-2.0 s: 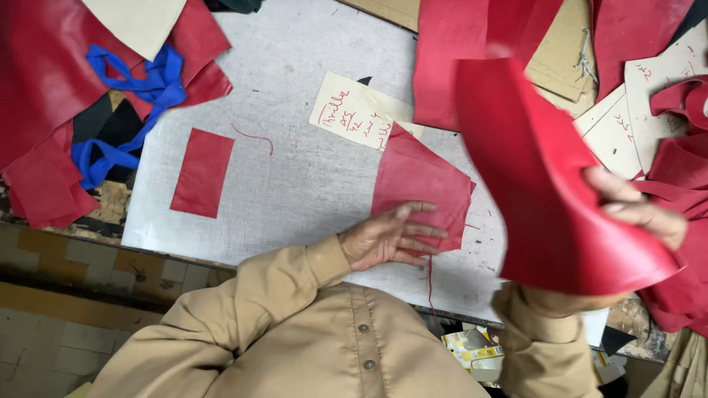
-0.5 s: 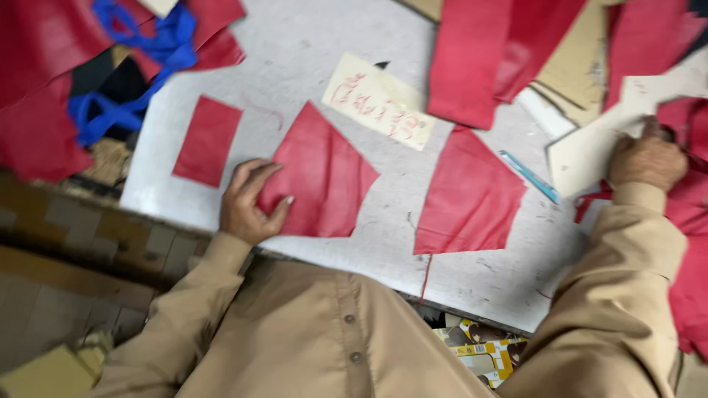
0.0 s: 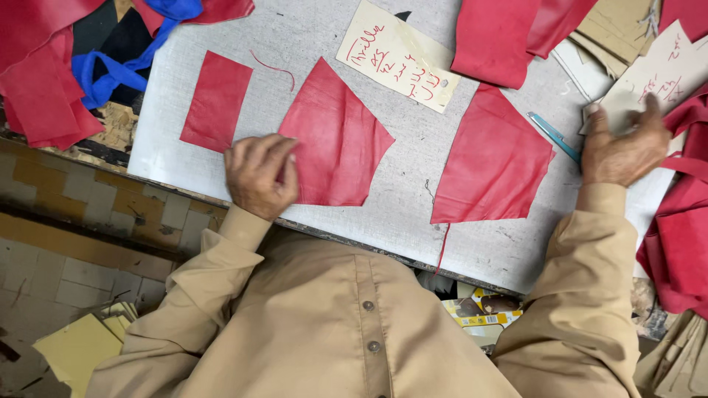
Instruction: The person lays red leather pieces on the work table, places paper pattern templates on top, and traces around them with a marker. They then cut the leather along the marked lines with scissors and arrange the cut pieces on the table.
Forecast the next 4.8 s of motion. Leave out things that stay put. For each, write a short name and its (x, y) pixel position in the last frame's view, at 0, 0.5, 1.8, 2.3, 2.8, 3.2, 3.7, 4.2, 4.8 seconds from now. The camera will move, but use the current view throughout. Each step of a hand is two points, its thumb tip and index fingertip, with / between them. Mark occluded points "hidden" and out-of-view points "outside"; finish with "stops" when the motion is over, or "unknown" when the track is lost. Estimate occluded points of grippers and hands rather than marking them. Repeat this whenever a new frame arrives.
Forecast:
glossy red leather panel: (332, 142) (345, 149) (332, 143) (327, 140) (333, 142) (331, 142) (332, 144) (331, 146) (270, 44)
cardboard template with yellow printed back: (658, 77) (671, 80) (633, 107) (595, 121) (576, 168) (505, 192) (503, 199) (542, 228) (563, 309)
left hand: (300, 159)/(299, 137) (369, 153)/(334, 71) (317, 215)/(312, 204) (290, 225)/(284, 179) (304, 235)/(310, 140) (290, 229)/(323, 147) (283, 230)/(324, 160) (311, 135)/(307, 83) (269, 51)/(265, 14)
right hand: (586, 107)/(662, 81) (589, 98)/outside (585, 126)/(632, 146) (579, 145)/(604, 162) (609, 218)/(617, 211) (513, 238)/(528, 223) (514, 243)/(524, 223) (515, 254)/(530, 235) (549, 278)/(544, 274)

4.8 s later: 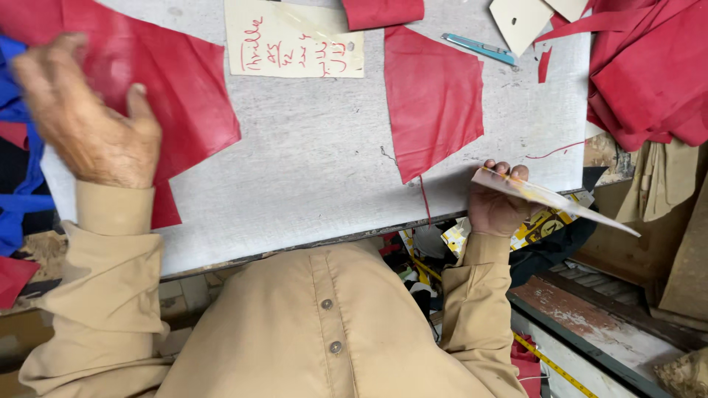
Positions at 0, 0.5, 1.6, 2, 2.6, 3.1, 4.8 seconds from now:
creased red leather panel: (431, 99) (432, 98) (316, 144) (309, 138) (319, 140) (323, 136) (312, 127)
cardboard template with yellow printed back: (548, 199) (584, 168) (508, 133) (508, 133) (508, 133) (508, 133) (473, 119)
left hand: (158, 97)/(130, 63) (409, 81)/(377, 22) (289, 159)/(280, 106) (281, 160)/(265, 101) (355, 170)/(331, 107) (362, 188)/(354, 120) (338, 203)/(315, 138)
right hand: (525, 175)/(518, 174) (610, 140)/(609, 134) (362, 160)/(364, 133) (319, 154)/(345, 95) (360, 113)/(367, 105) (372, 100)/(378, 96) (458, 105)/(535, 70)

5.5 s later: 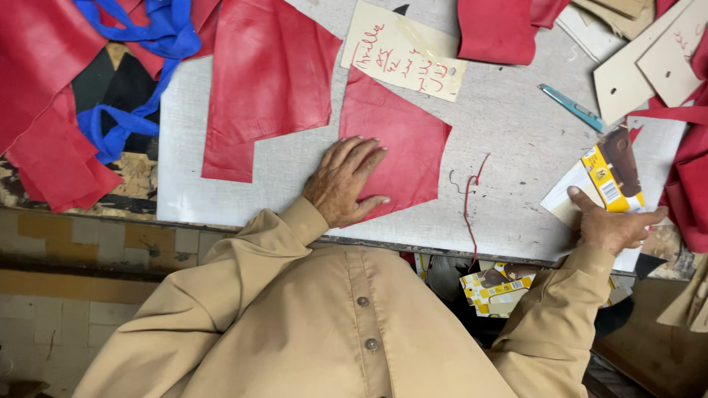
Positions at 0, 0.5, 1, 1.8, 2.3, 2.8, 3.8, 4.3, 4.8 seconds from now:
cardboard template with yellow printed back: (600, 182) (616, 191) (641, 183) (384, 151) (388, 157) (382, 153) (389, 153) (392, 148) (394, 144)
left hand: (386, 201)/(381, 149) (375, 199)/(376, 156) (351, 207)/(352, 174) (348, 218)/(342, 175) (342, 218)/(342, 174) (343, 215)/(345, 146) (337, 214)/(340, 149) (365, 187)/(411, 158) (368, 184)/(423, 158)
right hand: (567, 186)/(681, 202) (578, 187)/(651, 208) (644, 220)/(676, 214) (406, 182)/(427, 161) (406, 211)/(420, 186) (398, 210)/(417, 187) (398, 210)/(415, 188) (435, 138)/(447, 132) (445, 135)/(460, 127)

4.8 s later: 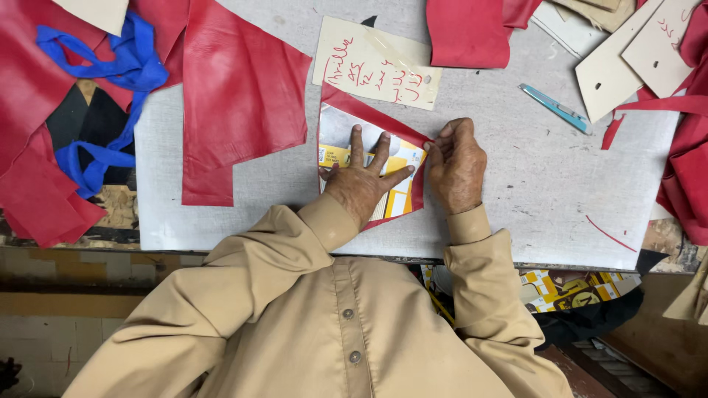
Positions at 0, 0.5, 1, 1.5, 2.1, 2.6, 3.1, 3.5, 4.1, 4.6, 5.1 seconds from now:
rectangular cream card with red writing: (376, 63) (376, 63) (376, 63) (376, 63) (376, 63) (368, 28) (367, 44) stops
light blue utility knife: (555, 108) (555, 108) (555, 108) (555, 108) (555, 108) (555, 108) (522, 113) (475, 158) (390, 133) (343, 114) (397, 136)
left hand: (356, 196)/(410, 166) (331, 227)/(333, 157) (330, 227)/(330, 159) (327, 227)/(329, 156) (325, 221)/(327, 156) (338, 182)/(373, 147) (333, 189)/(377, 152) (345, 182)/(390, 154) (330, 185)/(368, 145) (338, 179)/(347, 151) (336, 174)/(355, 136)
right hand: (430, 142)/(444, 133) (406, 183)/(411, 167) (401, 184)/(408, 167) (391, 192)/(401, 164) (390, 192)/(399, 169) (362, 114)/(380, 70) (530, 127)/(531, 106) (462, 159)/(464, 149) (396, 141)/(380, 115) (348, 116)/(338, 103) (384, 132)/(374, 123)

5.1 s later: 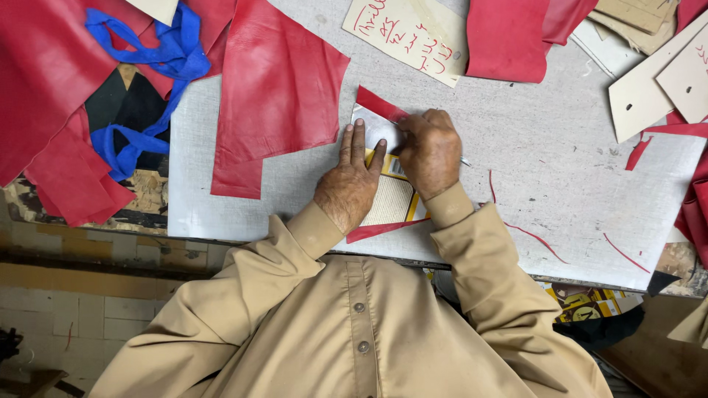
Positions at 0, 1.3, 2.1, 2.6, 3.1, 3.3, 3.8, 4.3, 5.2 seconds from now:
light blue utility knife: (426, 142) (466, 176) (467, 204) (440, 193) (440, 208) (440, 215) (442, 239) (469, 257) (389, 233)
left hand: (360, 174)/(382, 137) (394, 199)/(440, 165) (385, 209)/(440, 165) (402, 205)/(440, 164) (405, 202)/(442, 163) (403, 206)/(440, 163) (400, 206)/(440, 161) (360, 187)/(407, 156) (361, 170)/(407, 154)
right hand: (412, 136)/(403, 127) (459, 171)/(456, 157) (464, 189)/(470, 178) (443, 175)/(459, 162) (432, 205)/(441, 187) (429, 213)/(438, 195) (436, 237)/(438, 216) (474, 262)/(453, 251) (399, 240)/(377, 222)

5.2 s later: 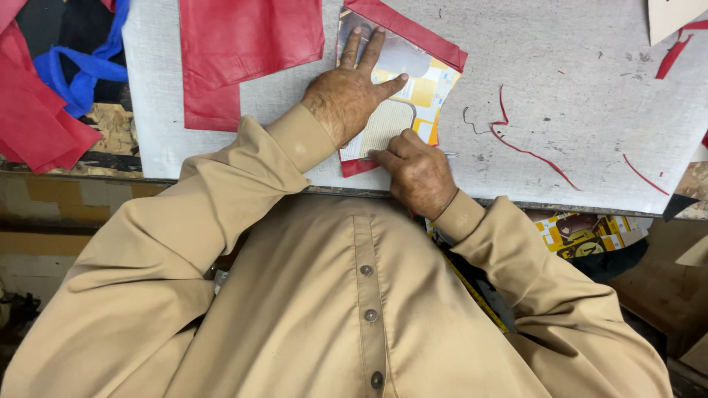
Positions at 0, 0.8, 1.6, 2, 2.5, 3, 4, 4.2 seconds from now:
glossy red leather panel: (252, 33) (252, 33) (252, 33) (252, 33) outside (374, 85) (406, 101) (427, 100)
creased red leather panel: (396, 86) (394, 77) outside outside stops
cardboard template with yellow printed back: (393, 91) (390, 89) (442, 7) outside stops
light blue utility knife: (387, 164) (426, 155) (405, 161) (445, 42) (499, 203) (443, 113) (470, 119) (508, 111)
red leather offcut strip: hidden hidden (374, 162) (417, 44) (476, 190) hidden hidden (471, 191)
left hand: (354, 96)/(405, 74) (364, 122)/(322, 67) outside (365, 36)/outside (293, 71)/(289, 48) (383, 164)/(387, 147) (390, 172)/(368, 59) (407, 159)/(364, 54)
right hand: (398, 173)/(374, 154) (416, 140)/(424, 115) (419, 158)/(412, 147) (438, 52)/(441, 38) (492, 214)/(493, 205) (419, 106)/(413, 109) (459, 104)/(468, 119) (483, 98)/(472, 102)

